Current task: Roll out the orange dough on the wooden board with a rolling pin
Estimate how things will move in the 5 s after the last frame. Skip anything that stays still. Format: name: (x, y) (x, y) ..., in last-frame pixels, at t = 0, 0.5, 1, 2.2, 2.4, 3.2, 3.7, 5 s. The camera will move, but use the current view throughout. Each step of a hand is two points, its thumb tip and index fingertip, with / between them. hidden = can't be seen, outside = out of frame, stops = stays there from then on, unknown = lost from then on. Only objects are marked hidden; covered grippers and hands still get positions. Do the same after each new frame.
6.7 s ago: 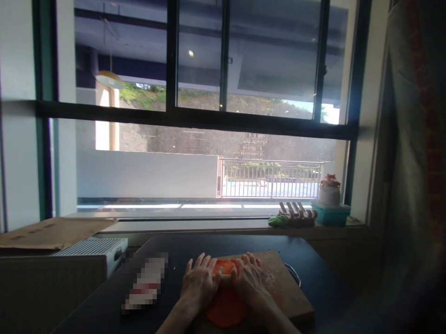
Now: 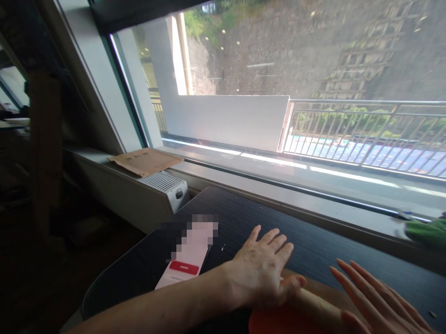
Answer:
wooden rolling pin: (314, 306) (323, 315) (328, 329) (307, 289) (320, 328) (310, 303) (302, 276) outside
left hand: (311, 286)/(297, 248) (313, 293)/(298, 255) (322, 321)/(302, 271) (299, 267)/(283, 240) (307, 327)/(294, 272) (298, 296)/(289, 260) (294, 260)/(287, 244) (260, 272)/(267, 251)

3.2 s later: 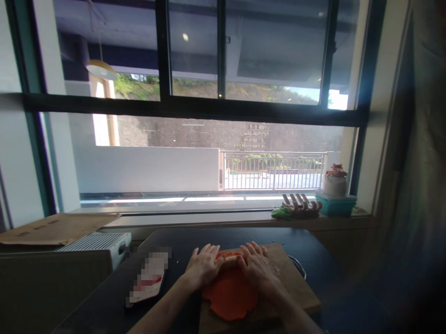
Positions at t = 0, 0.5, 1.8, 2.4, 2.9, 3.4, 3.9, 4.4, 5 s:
wooden rolling pin: (231, 262) (227, 253) (253, 271) (254, 268) (252, 270) (257, 258) (262, 248) (260, 256) (254, 261)
flat orange dough: (230, 288) (230, 288) (230, 288) (230, 288) (230, 288) (230, 288) (228, 277) (227, 274) (220, 275)
left hand: (222, 257)/(221, 248) (222, 245)/(220, 242) (203, 254)/(206, 245) (202, 254)/(205, 246) (203, 254)/(207, 246) (212, 259)/(215, 249) (224, 246)/(224, 249) (207, 254)/(207, 248) (205, 257)/(206, 253)
right hand: (239, 256)/(240, 248) (234, 243)/(237, 241) (227, 251)/(230, 245) (229, 249)/(231, 247) (228, 251)/(231, 247) (240, 245)/(242, 247) (252, 235)/(255, 244) (255, 242)/(257, 252) (229, 235)/(231, 240)

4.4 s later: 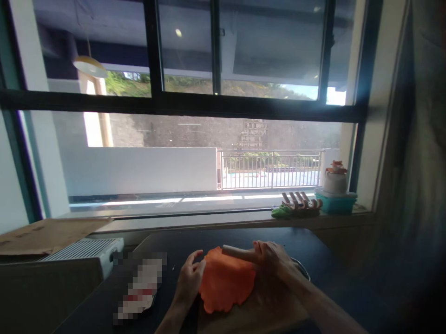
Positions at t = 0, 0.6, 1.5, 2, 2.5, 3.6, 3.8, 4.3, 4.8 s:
wooden rolling pin: (261, 259) (255, 264) (256, 274) (255, 264) (255, 261) (255, 268) (255, 261) (255, 265) (255, 261)
right hand: (256, 244)/(258, 254) (228, 237)/(230, 242) (222, 258)/(225, 260) (226, 247)/(228, 250) (228, 241)/(230, 244) (226, 254)/(227, 260) (228, 242)/(231, 247) (226, 252)/(229, 258) (227, 245)/(231, 249)

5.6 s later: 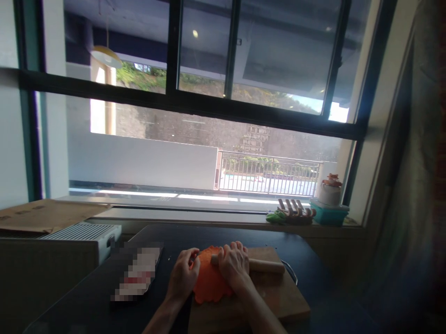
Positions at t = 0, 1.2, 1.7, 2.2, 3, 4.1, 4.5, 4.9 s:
wooden rolling pin: (247, 264) (247, 251) (269, 255) (262, 259) (250, 271) (248, 263) (249, 268) (248, 263)
left hand: (198, 257)/(200, 252) (208, 253)/(207, 241) (218, 243)/(222, 241) (201, 258)/(199, 248) (199, 262)/(200, 254) stops
right hand: (221, 248)/(223, 254) (230, 228)/(230, 235) (251, 235)/(251, 242) (247, 239)/(246, 248) (221, 257)/(221, 255) (223, 245)/(224, 246) (222, 254)/(222, 254) (222, 248)/(223, 249)

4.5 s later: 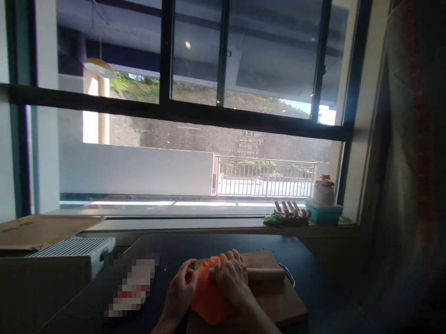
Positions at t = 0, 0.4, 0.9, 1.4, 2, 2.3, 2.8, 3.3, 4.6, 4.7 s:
wooden rolling pin: (247, 274) (246, 269) (245, 266) (247, 274) (247, 275) (246, 267) (247, 275) (245, 254) (256, 265) (252, 265)
flat orange dough: (213, 291) (213, 291) (213, 291) (213, 291) (213, 291) (213, 291) (213, 291) (217, 288) (212, 275) (211, 266)
left hand: (195, 270)/(197, 263) (195, 270)/(196, 263) (196, 270)/(196, 263) (196, 271)/(197, 263) (196, 271)/(197, 263) (196, 271)/(197, 263) (196, 270)/(197, 261) (206, 263)/(207, 253) (198, 258)/(200, 259) (197, 255)/(201, 257)
right hand: (219, 261)/(219, 261) (219, 255)/(220, 256) (220, 250)/(222, 251) (218, 265)/(220, 260) (218, 265)/(220, 261) (220, 251)/(222, 255) (218, 265)/(221, 257) (230, 241)/(231, 247) (243, 244)/(241, 253) (240, 244)/(238, 252)

